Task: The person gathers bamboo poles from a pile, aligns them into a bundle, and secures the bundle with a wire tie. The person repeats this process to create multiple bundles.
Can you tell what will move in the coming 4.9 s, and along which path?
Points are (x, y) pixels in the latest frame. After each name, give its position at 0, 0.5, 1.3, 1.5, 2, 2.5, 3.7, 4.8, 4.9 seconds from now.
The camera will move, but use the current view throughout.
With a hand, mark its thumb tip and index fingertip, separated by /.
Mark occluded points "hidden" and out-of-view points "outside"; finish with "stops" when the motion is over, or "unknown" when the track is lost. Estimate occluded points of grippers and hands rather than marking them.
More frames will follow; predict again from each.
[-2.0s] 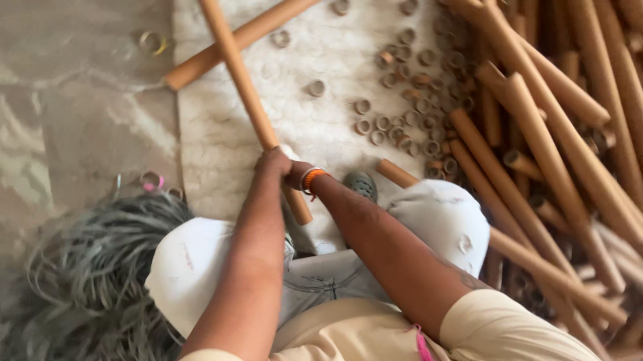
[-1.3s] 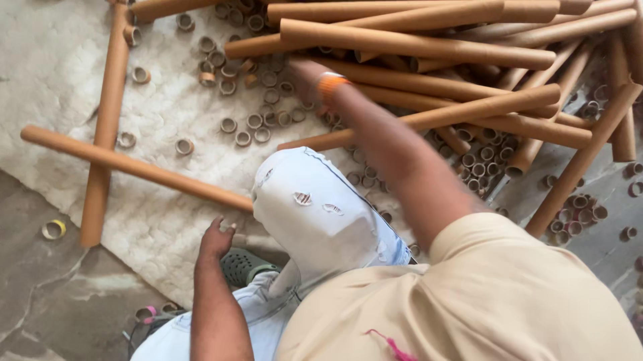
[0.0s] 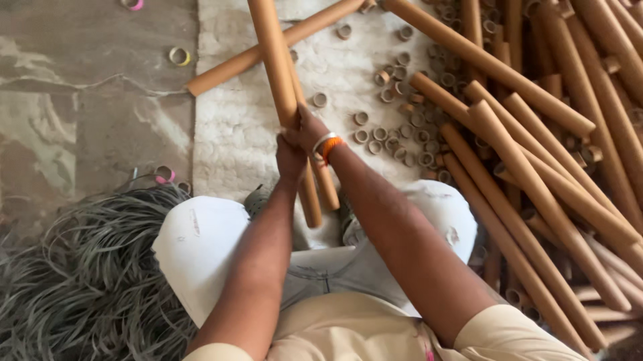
brown cardboard tube: (298, 95) (300, 100) (300, 113) (299, 115) (300, 113) (278, 87) stops
brown cardboard tube: (284, 100) (278, 110) (283, 115) (281, 116) (284, 113) (291, 114) (260, 104) stops
brown cardboard tube: (550, 206) (550, 206) (550, 206) (550, 206) (550, 206) (550, 206) (480, 150) (271, 99) (261, 116)
left hand: (308, 140)/(290, 134) (299, 150)/(276, 147) (301, 155)/(291, 153) (300, 154)/(287, 151) (306, 153)/(286, 140) (317, 148)/(308, 134) (352, 145)/(349, 121) (285, 132)/(269, 121) (282, 139)/(266, 133)
right hand: (282, 130)/(294, 103) (303, 150)/(318, 135) (310, 165)/(321, 154) (313, 173)/(320, 161) (308, 171)/(311, 169) (326, 133)/(332, 118) (436, 115)/(427, 118) (284, 182)/(293, 173) (284, 195)/(294, 187)

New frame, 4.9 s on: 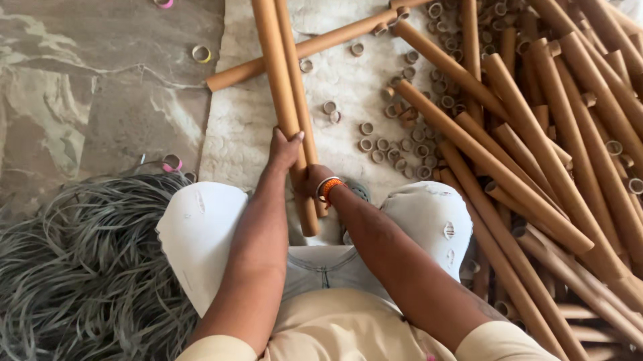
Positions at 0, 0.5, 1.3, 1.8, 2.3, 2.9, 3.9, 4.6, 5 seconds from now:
brown cardboard tube: (282, 98) (289, 103) (294, 79) stops
brown cardboard tube: (285, 105) (273, 106) (263, 77) (252, 87) stops
brown cardboard tube: (492, 166) (492, 166) (492, 166) (492, 166) (458, 151) (388, 95) (273, 111) (281, 97) (258, 76)
left hand: (302, 132)/(287, 124) (288, 129)/(275, 128) (305, 119)/(294, 106) (304, 142)/(300, 123) (302, 153)/(296, 136) (316, 143)/(313, 133) (286, 129)/(276, 130) (295, 124)/(291, 116) (289, 102)/(292, 102)
right hand: (296, 188)/(306, 182) (290, 179)/(297, 170) (294, 134)/(301, 128) (422, 53)/(431, 46) (493, 175)/(499, 172) (408, 184)/(418, 170) (273, 159)/(290, 158) (286, 147)/(290, 137) (291, 87)/(296, 72)

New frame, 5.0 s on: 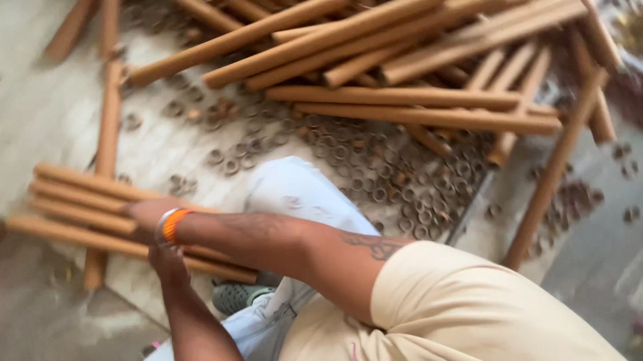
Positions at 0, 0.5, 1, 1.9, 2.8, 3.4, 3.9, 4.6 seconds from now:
brown cardboard tube: (392, 96) (392, 96) (413, 115) (38, 217) (145, 237) (101, 249) (111, 252) (111, 252)
brown cardboard tube: (427, 116) (427, 116) (427, 116) (427, 116) (427, 116) (427, 116) (427, 116) (255, 136)
left hand: (160, 230)/(166, 221) (188, 231)/(194, 227) (198, 224)/(202, 222) (157, 233)/(134, 229) (177, 248)/(162, 257) (168, 231)/(165, 226) (206, 261)/(200, 250) (210, 244)/(200, 235)
right hand: (138, 232)/(129, 214) (330, 107)/(339, 96) (382, 114)/(382, 107) (58, 253)/(50, 215) (183, 270)/(179, 248) (131, 232)/(120, 223) (366, 132)/(363, 123) (318, 182)/(321, 168)

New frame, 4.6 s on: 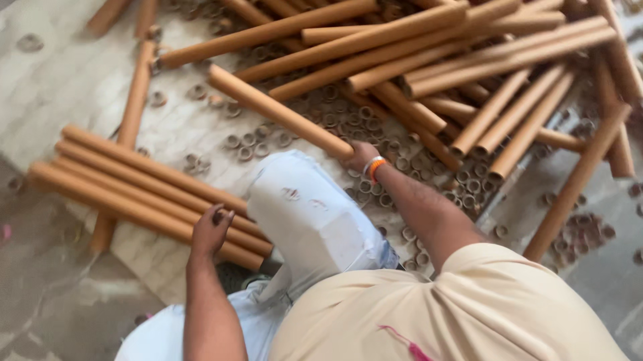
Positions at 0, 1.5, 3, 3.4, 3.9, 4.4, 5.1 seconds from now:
brown cardboard tube: (282, 112) (159, 212) (148, 197) (134, 203) stops
brown cardboard tube: (387, 52) (387, 52) (387, 52) (387, 52) (361, 77) (126, 172) (1, 294)
left hand: (232, 216)/(223, 208) (188, 217)/(174, 214) (202, 215)/(180, 217) (217, 216)/(213, 211) (222, 208)/(220, 206) (213, 196)/(196, 183) (112, 236)/(119, 227)
right hand: (341, 163)/(344, 150) (186, 222)/(192, 202) (203, 218)/(208, 201) (212, 110)/(221, 102) (311, 110)/(311, 104) (143, 181)/(133, 156) (108, 224)/(108, 203)

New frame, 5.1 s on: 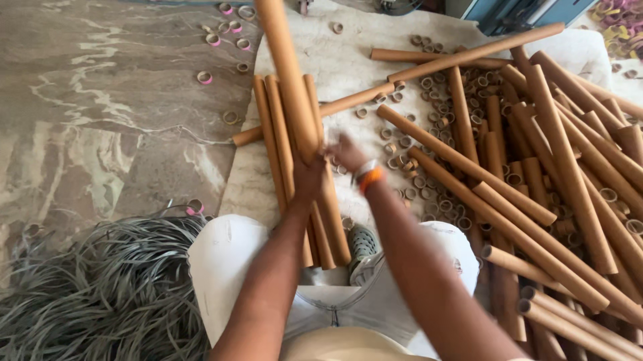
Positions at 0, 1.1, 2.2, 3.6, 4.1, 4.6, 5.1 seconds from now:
brown cardboard tube: (304, 125) (292, 168) (296, 166) (290, 154) stops
brown cardboard tube: (507, 229) (507, 229) (507, 229) (456, 238) (416, 145) (284, 158) (256, 170)
left hand: (325, 155)/(319, 154) (303, 194)/(286, 183) (317, 194)/(317, 193) (321, 208)/(319, 205) (337, 202)/(333, 194) (289, 174)/(284, 175) (269, 189)/(251, 190)
right hand: (322, 147)/(329, 137) (300, 235)/(314, 225) (306, 209)/(314, 204) (459, 223)/(460, 222) (405, 170)/(416, 161) (281, 170)/(288, 166) (276, 209)/(283, 196)

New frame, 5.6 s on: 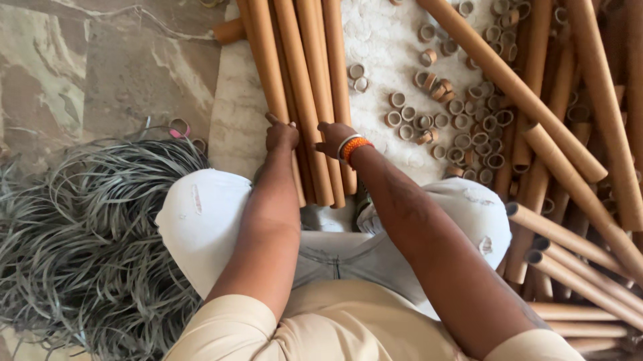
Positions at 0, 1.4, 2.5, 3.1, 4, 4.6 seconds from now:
brown cardboard tube: (275, 90) (284, 75) stops
brown cardboard tube: hidden (570, 220) (570, 220) (504, 163) (483, 200) (483, 200)
brown cardboard tube: hidden hidden hidden (607, 220) (493, 141) (444, 52)
left hand: (294, 124)/(265, 114) (336, 143)/(334, 130) (338, 147)/(335, 137) (406, 146)/(409, 120) (344, 149)/(342, 136) (340, 159)/(335, 142)
right hand: (316, 148)/(323, 129) (502, 176)/(492, 173) (507, 171)/(494, 167) (485, 161)/(479, 161) (483, 175)/(506, 165) (446, 143)/(458, 139)

